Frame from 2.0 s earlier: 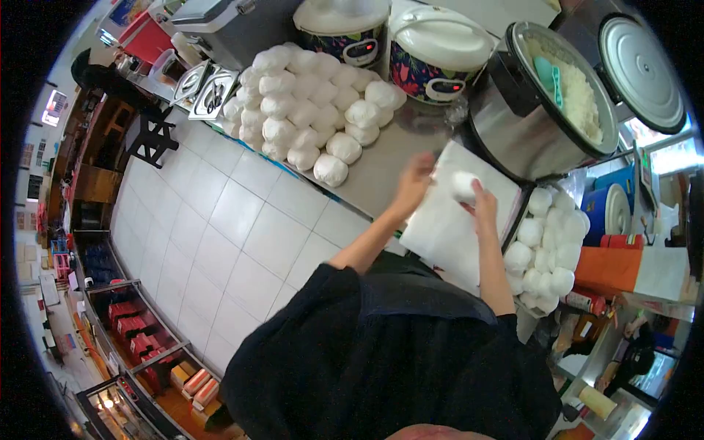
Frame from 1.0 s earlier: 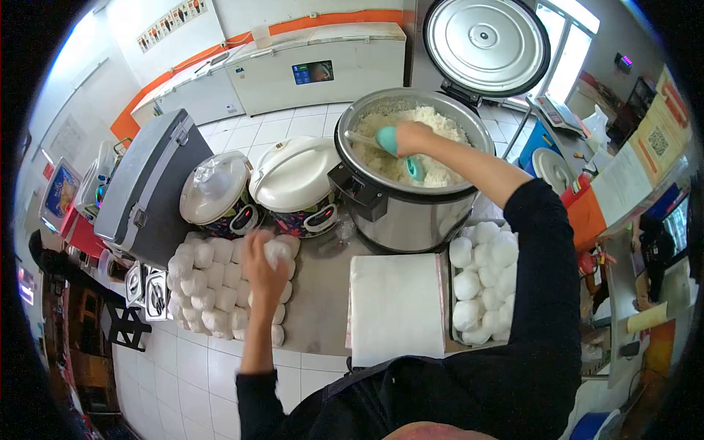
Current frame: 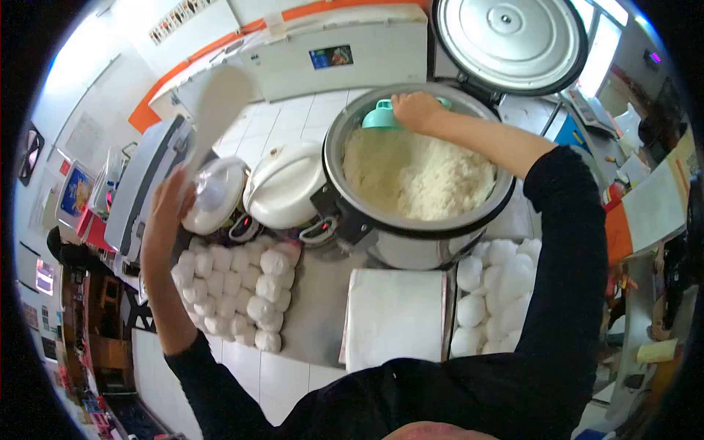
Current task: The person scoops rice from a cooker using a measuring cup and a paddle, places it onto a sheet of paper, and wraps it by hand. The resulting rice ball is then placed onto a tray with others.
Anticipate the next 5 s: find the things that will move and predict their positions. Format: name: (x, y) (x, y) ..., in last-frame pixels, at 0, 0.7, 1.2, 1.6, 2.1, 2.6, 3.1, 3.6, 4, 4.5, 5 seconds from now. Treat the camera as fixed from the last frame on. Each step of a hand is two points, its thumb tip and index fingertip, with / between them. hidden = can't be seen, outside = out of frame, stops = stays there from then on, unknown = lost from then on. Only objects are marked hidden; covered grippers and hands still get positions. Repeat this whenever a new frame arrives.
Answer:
teal measuring cup: (387, 115) (399, 190) (448, 118) (458, 115) (471, 123) (533, 245) (523, 338) (477, 336) (432, 329) (393, 310) hidden
white rice paddle: (215, 115) (207, 290) (387, 166) (435, 141) (420, 138) hidden hidden hidden hidden hidden hidden
white wrapping paper sheet: (395, 317) (395, 317) (395, 317) (395, 317) (395, 317) (395, 317) (393, 334) (386, 336) (392, 330) stops
portion of cooked rice: hidden hidden (422, 105) (429, 95) (461, 112) (540, 231) (525, 329) (476, 330) (429, 324) (387, 339) (387, 339)
left hand: (173, 164)/(189, 186) (209, 332)/(219, 309) (365, 190)/(384, 200) (421, 158)/(432, 173) (406, 146)/(421, 156) (422, 188)/(423, 180) (412, 324)/(429, 322) (399, 332)/(405, 332) (356, 341)/(362, 344) (350, 347)/(359, 345) (364, 361)/(370, 354)
right hand: (405, 108)/(404, 101) (425, 186)/(430, 178) (447, 136)/(450, 142) (454, 135)/(457, 132) (475, 138)/(477, 148) (529, 253)/(509, 238) (516, 357)/(510, 354) (469, 358)/(465, 353) (437, 349)/(435, 332) (414, 330)/(413, 315) (391, 372)/(388, 353)

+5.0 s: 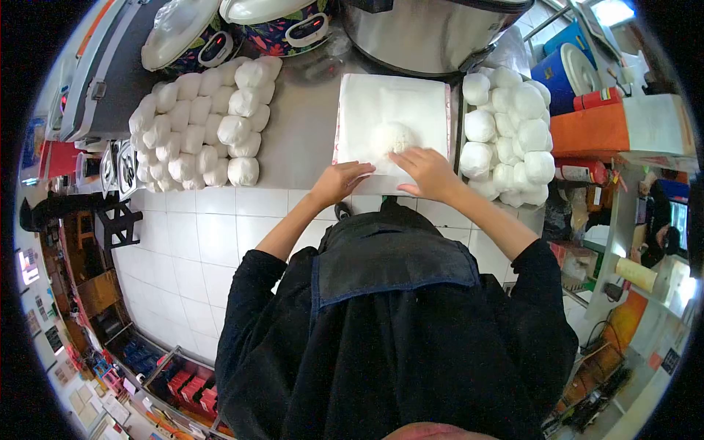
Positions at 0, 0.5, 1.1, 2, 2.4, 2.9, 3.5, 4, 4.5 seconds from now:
left hand: (363, 174)/(370, 164) (401, 201)/(424, 184) (395, 154)/(414, 138) (375, 156)/(386, 142) (367, 140)/(369, 132) (373, 140)/(378, 130) (375, 159)/(374, 145) (390, 138)/(390, 124) (376, 133)/(375, 122)
right hand: (401, 181)/(396, 154) (412, 136)/(418, 137) (392, 106)/(396, 91) (411, 167)/(403, 151) (422, 148)/(419, 141) (413, 144)/(414, 133) (405, 149)/(409, 140) (399, 133)/(399, 127) (381, 140)/(380, 124)

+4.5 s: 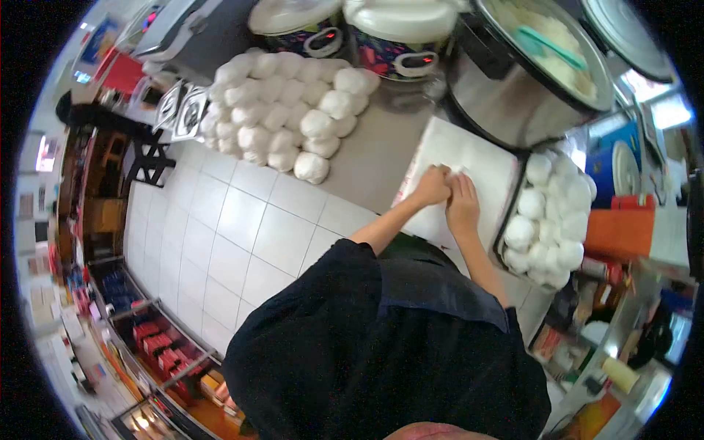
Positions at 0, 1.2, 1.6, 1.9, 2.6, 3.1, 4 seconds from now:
teal measuring cup: (544, 45) (527, 40) (554, 14) (540, 7) (511, 54) (554, 40) (574, 37)
white rice paddle: hidden outside (514, 10) (510, 5) outside outside (588, 34)
white wrapping paper sheet: (454, 177) (297, 149) stops
portion of cooked rice: hidden hidden hidden hidden hidden (524, 40) (551, 8)
left hand: (446, 181)/(447, 170) (339, 94)/(326, 69) outside outside (296, 35)/(321, 28) outside/(476, 8) (578, 39)/(583, 51)
right hand: (449, 189)/(455, 174) (549, 30)/(549, 20) (583, 20)/(582, 18) (563, 7)/(562, 3) (544, 50)/(545, 51) (576, 53)/(572, 55) (590, 48)/(592, 56)

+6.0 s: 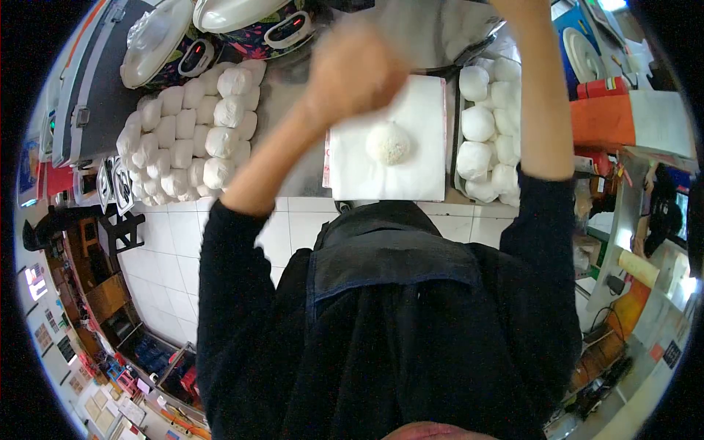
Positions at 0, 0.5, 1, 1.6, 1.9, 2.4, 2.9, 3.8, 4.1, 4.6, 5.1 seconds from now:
white wrapping paper sheet: (388, 141) (388, 140) (388, 138) (387, 151) (389, 140) (387, 130) (384, 149) (391, 146) (389, 140) (384, 157) (378, 148)
left hand: (395, 52)/(390, 63) (375, 190)/(376, 184) (372, 176)/(370, 173) (351, 184)/(361, 173) (398, 185)/(405, 155) (397, 185)/(403, 156) (378, 170)/(387, 159) (366, 160)/(366, 152) (372, 142)/(364, 127) (360, 157)/(363, 155) (362, 153)/(352, 151)

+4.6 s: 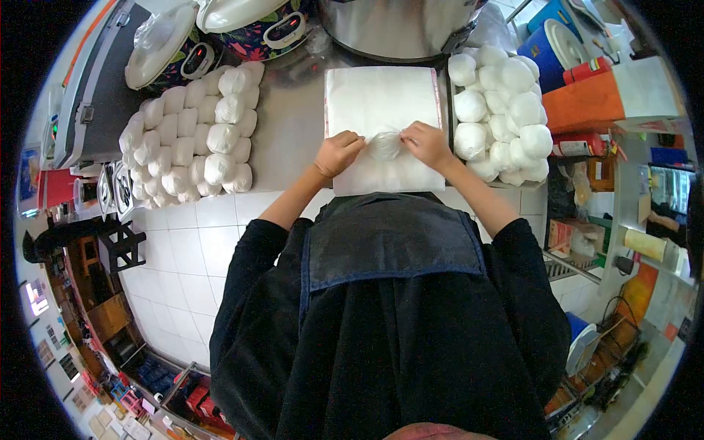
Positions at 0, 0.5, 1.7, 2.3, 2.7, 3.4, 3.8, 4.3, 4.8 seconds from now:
white rice paddle: hidden hidden hidden hidden hidden hidden outside outside (105, 32)
white wrapping paper sheet: (383, 145) (376, 135) (364, 121) (209, 91) (215, 70) stops
left hand: (359, 144)/(362, 140) (361, 137)/(351, 136) (343, 131)/(346, 117) (216, 192)/(207, 183) (227, 85)/(195, 72) outside outside outside (93, 69)/(119, 65)
right hand: (406, 138)/(405, 133) (393, 134)/(397, 134) (357, 132)/(356, 105) (219, 82)/(219, 77) (211, 35)/(214, 21) outside unknown

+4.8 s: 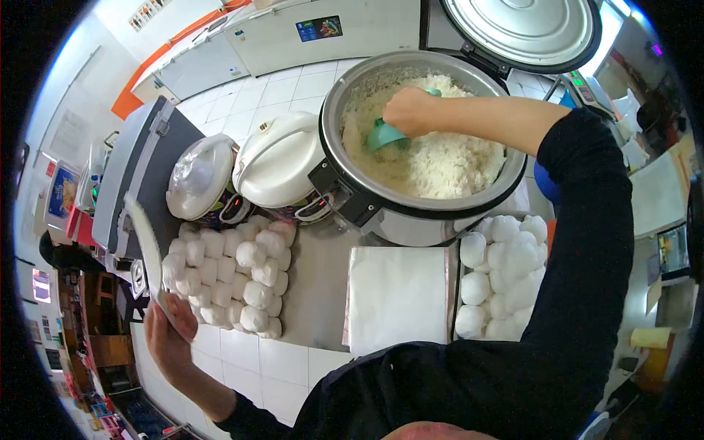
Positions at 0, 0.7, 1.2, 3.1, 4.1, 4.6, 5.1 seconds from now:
teal measuring cup: (387, 134) (422, 155) (404, 168) hidden hidden hidden hidden
white rice paddle: (148, 251) (204, 261) (229, 258) hidden hidden hidden hidden
portion of cooked rice: hidden (413, 162) (402, 170) hidden (393, 318) stops
left hand: (152, 296)/(176, 298) (208, 307)/(227, 303) (231, 302)/(252, 296) unknown
right hand: (407, 120)/(407, 116) (450, 150)/(452, 152) (430, 158)/(440, 154) unknown

